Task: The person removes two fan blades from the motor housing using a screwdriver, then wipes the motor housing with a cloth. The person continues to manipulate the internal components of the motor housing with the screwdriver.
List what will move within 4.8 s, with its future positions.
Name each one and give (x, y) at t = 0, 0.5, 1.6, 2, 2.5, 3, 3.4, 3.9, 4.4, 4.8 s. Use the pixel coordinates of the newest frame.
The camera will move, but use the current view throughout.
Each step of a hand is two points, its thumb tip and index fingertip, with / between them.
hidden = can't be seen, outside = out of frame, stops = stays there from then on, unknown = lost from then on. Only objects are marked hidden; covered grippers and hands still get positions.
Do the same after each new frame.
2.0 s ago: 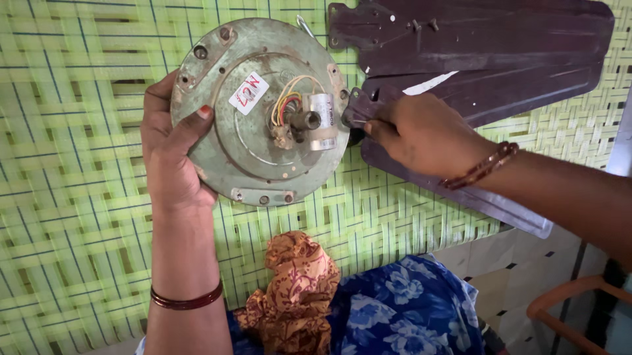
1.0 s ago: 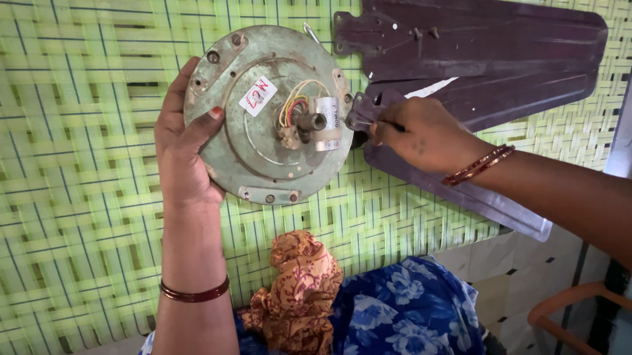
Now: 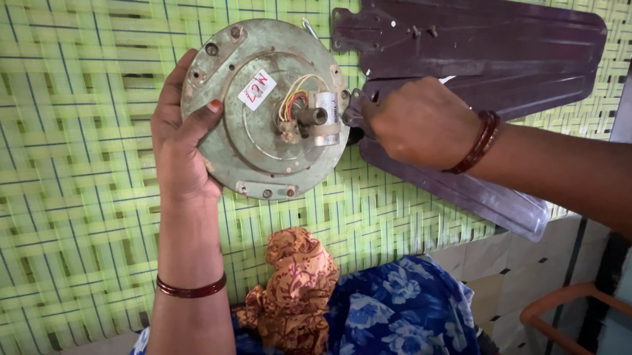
round gray-green fan motor housing: (266, 109) (268, 110) (268, 109) (266, 106) (268, 109) (266, 109) (257, 122) (253, 134) stops
dark maroon fan blade: (449, 173) (449, 173) (449, 173) (449, 173) (449, 173) (449, 173) (437, 190) (428, 209) (416, 216) (416, 216)
long silver metal screwdriver: (309, 28) (309, 28) (309, 28) (309, 28) (309, 28) (309, 28) (309, 28) (309, 28) (371, 67) (446, 83)
small black-handled screwdriver: (363, 120) (375, 121) (364, 119) (361, 117) (364, 119) (442, 30) (437, 25) (441, 27) (440, 33) (440, 33)
left hand: (217, 106)/(196, 56) (220, 108)/(198, 54) (221, 106)/(199, 52) (219, 104)/(197, 52) (219, 107)/(196, 54) (206, 76)/(194, 82) (202, 80)/(184, 79) (198, 87)/(182, 99) (196, 89)/(179, 85) (221, 92)/(208, 72)
right hand: (390, 126)/(380, 106) (370, 127)/(384, 128) (357, 111)/(354, 126) (374, 119)/(374, 106) (376, 125)/(376, 114) (430, 37)/(445, 36) (444, 38)/(432, 28) (440, 42)/(443, 16) (363, 72)/(375, 82) (427, 81)/(418, 88)

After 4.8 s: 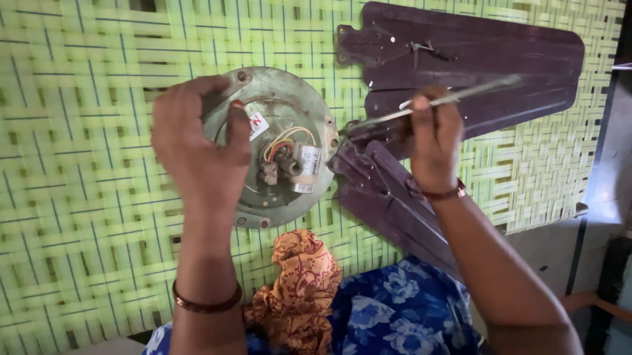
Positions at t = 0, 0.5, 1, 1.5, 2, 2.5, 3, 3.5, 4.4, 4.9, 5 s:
long silver metal screwdriver: (434, 103) (432, 80) (422, 149) (413, 175) (421, 124) (413, 134) (413, 147) (414, 156) (358, 175) (459, 223) (422, 208)
left hand: (234, 107)/(223, 90) (317, 161)/(312, 145) (312, 141)/(305, 135) (313, 143)/(308, 135) (313, 144)/(308, 138) (313, 145)/(308, 139) (316, 147)/(313, 139) (321, 153)/(324, 141) (477, 209)/(496, 187) (445, 240)/(462, 181) (317, 132)/(306, 85)
right hand: (420, 97)/(412, 102) (424, 86)/(465, 37) (390, 159)/(378, 142) (388, 178)/(379, 159) (439, 111)/(433, 111) (432, 121)/(434, 117) (419, 141)/(430, 133) (417, 154)/(427, 147) (385, 187)/(392, 172) (366, 178)/(351, 174) (362, 176)/(351, 177)

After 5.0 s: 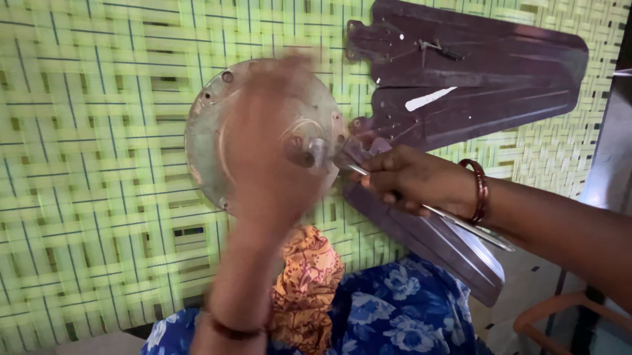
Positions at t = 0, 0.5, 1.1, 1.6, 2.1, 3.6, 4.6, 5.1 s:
round gray-green fan motor housing: (266, 140) (265, 141) (272, 145) (276, 146) (275, 147) (279, 144) stops
long silver metal screwdriver: (430, 207) (422, 195) (438, 175) (453, 158) (446, 155) (431, 202) (358, 167) (398, 155)
left hand: (325, 127)/(317, 78) (231, 99)/(206, 111) (244, 98)/(222, 116) (246, 99)/(220, 114) (246, 100)/(222, 111) (252, 101)/(228, 125) stops
right hand: (365, 173)/(353, 174) (366, 169)/(363, 193) (371, 181)/(373, 183) (381, 173)/(378, 161) (374, 169)/(370, 158) (365, 168)/(367, 189) (362, 171)/(375, 181) (367, 180)/(374, 184)

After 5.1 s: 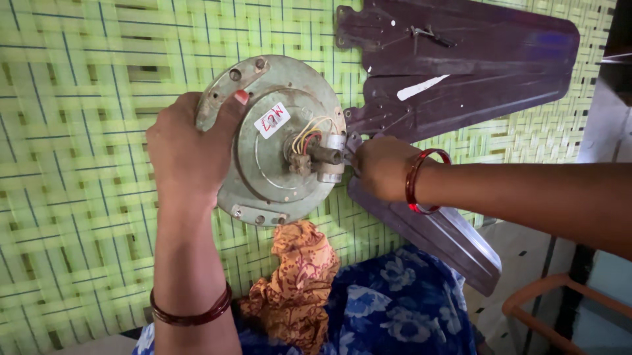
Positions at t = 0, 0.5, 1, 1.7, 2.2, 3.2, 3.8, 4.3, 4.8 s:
round gray-green fan motor housing: (271, 140) (269, 138) (266, 140) (270, 148) (264, 145) (273, 127) stops
dark maroon fan blade: (426, 216) (426, 216) (426, 216) (426, 216) (404, 209) (415, 211) (465, 180) (458, 172) (459, 172)
long silver metal screwdriver: (394, 147) (444, 131) (427, 123) (406, 94) stops
left hand: (244, 94)/(217, 117) (241, 92)/(214, 111) (235, 94)/(213, 114) (333, 167)/(288, 73) (311, 188)/(306, 111) (303, 141)/(269, 61) (297, 148)/(283, 74) stops
right hand: (362, 172)/(369, 176) (360, 160)/(366, 150) (370, 150)/(366, 137) (362, 118)/(348, 102) (376, 227)/(401, 153) (374, 237)/(407, 153) (411, 207)/(402, 129) (405, 203)/(403, 125) (435, 47)/(448, 36)

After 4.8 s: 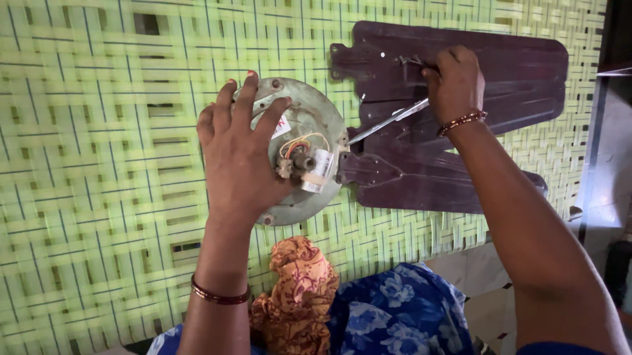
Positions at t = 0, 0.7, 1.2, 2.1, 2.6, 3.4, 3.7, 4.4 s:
small black-handled screwdriver: (425, 65) (380, 162) (377, 180) (382, 180) (380, 184) (370, 192) (367, 186) (359, 183)
right hand: (427, 73)/(437, 64) (378, 165)/(379, 153) (365, 180)/(369, 167) (376, 183)/(376, 173) (374, 185)/(371, 177) (368, 193)/(370, 197) (361, 183)/(367, 192) (356, 183)/(360, 199)

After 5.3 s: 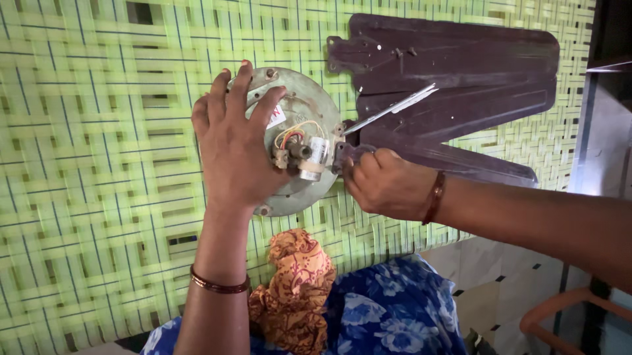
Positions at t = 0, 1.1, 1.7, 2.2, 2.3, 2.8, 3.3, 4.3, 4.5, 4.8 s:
small black-handled screwdriver: (346, 171) (370, 178) (369, 178) (351, 169) (349, 171) (346, 170) (373, 164) stops
right hand: (363, 180)/(359, 163) (369, 179)/(378, 193) (363, 179)/(375, 185) (352, 172)/(365, 174) (354, 175)/(368, 180) (360, 183)/(356, 175) (358, 157)/(365, 155) (356, 171)/(364, 162) (358, 169)/(366, 151) (366, 169)/(373, 145)

